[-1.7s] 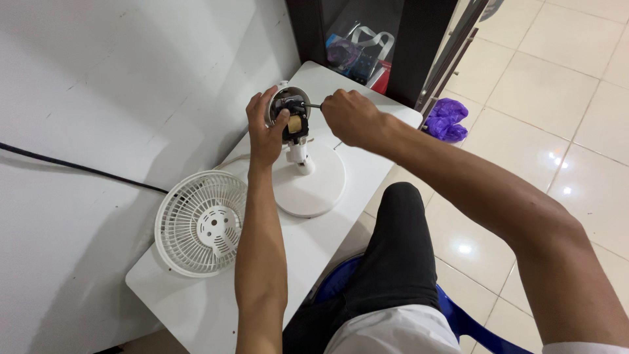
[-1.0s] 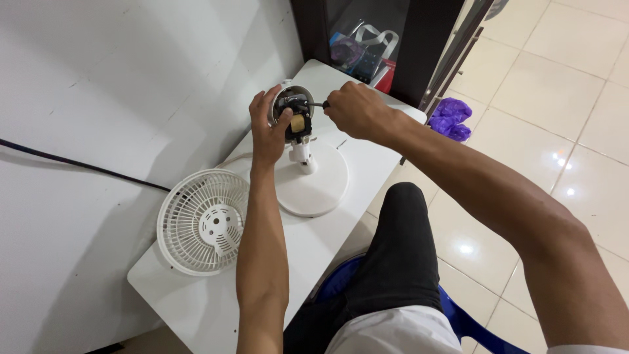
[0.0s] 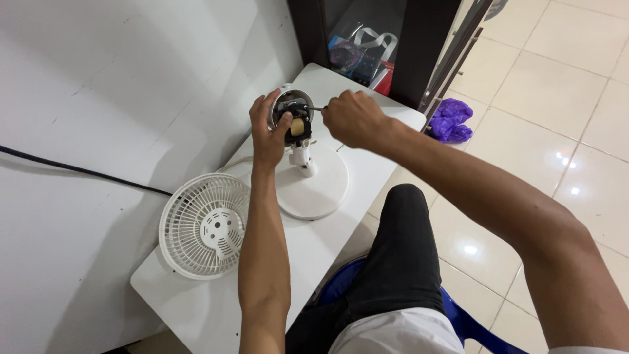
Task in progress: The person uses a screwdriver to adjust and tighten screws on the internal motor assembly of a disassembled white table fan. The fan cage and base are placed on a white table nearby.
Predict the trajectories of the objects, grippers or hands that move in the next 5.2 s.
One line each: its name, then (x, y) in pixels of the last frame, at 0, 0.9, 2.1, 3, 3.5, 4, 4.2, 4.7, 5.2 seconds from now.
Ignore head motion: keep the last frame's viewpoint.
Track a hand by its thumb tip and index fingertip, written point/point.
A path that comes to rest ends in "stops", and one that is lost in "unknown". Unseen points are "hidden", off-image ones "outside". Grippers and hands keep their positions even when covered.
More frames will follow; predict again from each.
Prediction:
right hand: (327, 117)/(346, 129) (339, 118)/(344, 114) (338, 121)/(340, 115) (328, 120)/(335, 121) (337, 120)/(341, 113) (343, 121)/(344, 112) (341, 120)/(345, 122) (339, 120)/(340, 109) (337, 117)/(335, 102)

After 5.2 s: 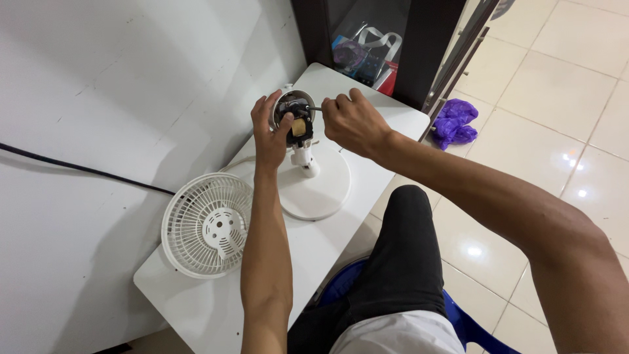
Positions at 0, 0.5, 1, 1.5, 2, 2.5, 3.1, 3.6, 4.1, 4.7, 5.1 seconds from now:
right hand: (339, 118)/(337, 103) (341, 116)/(334, 115) (340, 119)/(345, 113) (339, 118)/(348, 115) (340, 120)/(344, 112) (339, 115)/(338, 105) (341, 119)/(349, 116) (335, 118)/(336, 109) (325, 123)/(341, 113) (335, 118)/(336, 108) (342, 121)/(334, 108)

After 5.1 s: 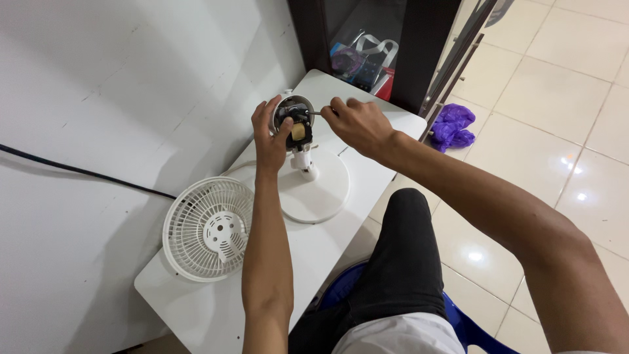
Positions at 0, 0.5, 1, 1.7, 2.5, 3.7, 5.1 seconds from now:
left hand: (291, 120)/(278, 99) (291, 119)/(278, 98) (291, 118)/(277, 96) (311, 126)/(326, 135) (315, 108)/(325, 110) (316, 108)/(329, 109) (320, 109)/(329, 103)
right hand: (341, 124)/(332, 112) (329, 124)/(339, 115) (329, 123)/(337, 115) (332, 117)/(328, 107) (333, 118)/(348, 96) stops

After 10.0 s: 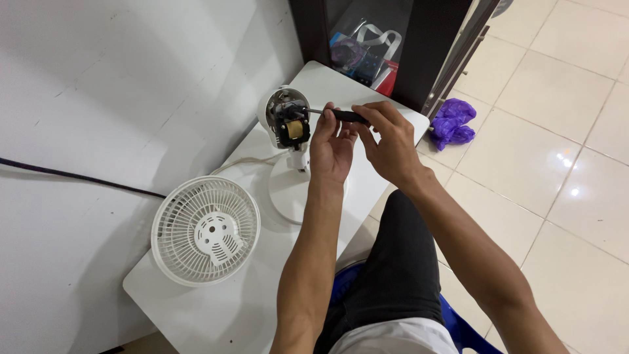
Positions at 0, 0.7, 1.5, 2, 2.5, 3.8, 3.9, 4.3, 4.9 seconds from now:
left hand: (327, 113)/(331, 105) (332, 132)/(328, 115) (332, 122)/(332, 103) stops

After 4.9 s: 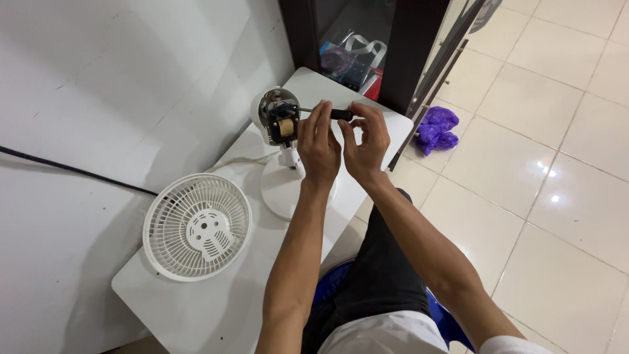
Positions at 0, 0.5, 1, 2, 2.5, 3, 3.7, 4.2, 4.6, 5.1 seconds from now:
left hand: (329, 119)/(326, 102) (327, 118)/(326, 103) (325, 116)/(325, 105) (326, 118)/(326, 103) (325, 120)/(326, 104) (325, 117)/(324, 105) (331, 114)/(331, 101) (331, 115)/(333, 99) (331, 119)/(332, 106) (303, 134)/(255, 120)
right hand: (340, 120)/(352, 105) (339, 117)/(348, 107) (337, 119)/(348, 107) (338, 119)/(350, 108) (339, 121)/(347, 109) (338, 122)/(348, 109) (346, 116)/(352, 102) (335, 131)/(333, 120) (320, 121)/(320, 112) (327, 119)/(328, 107)

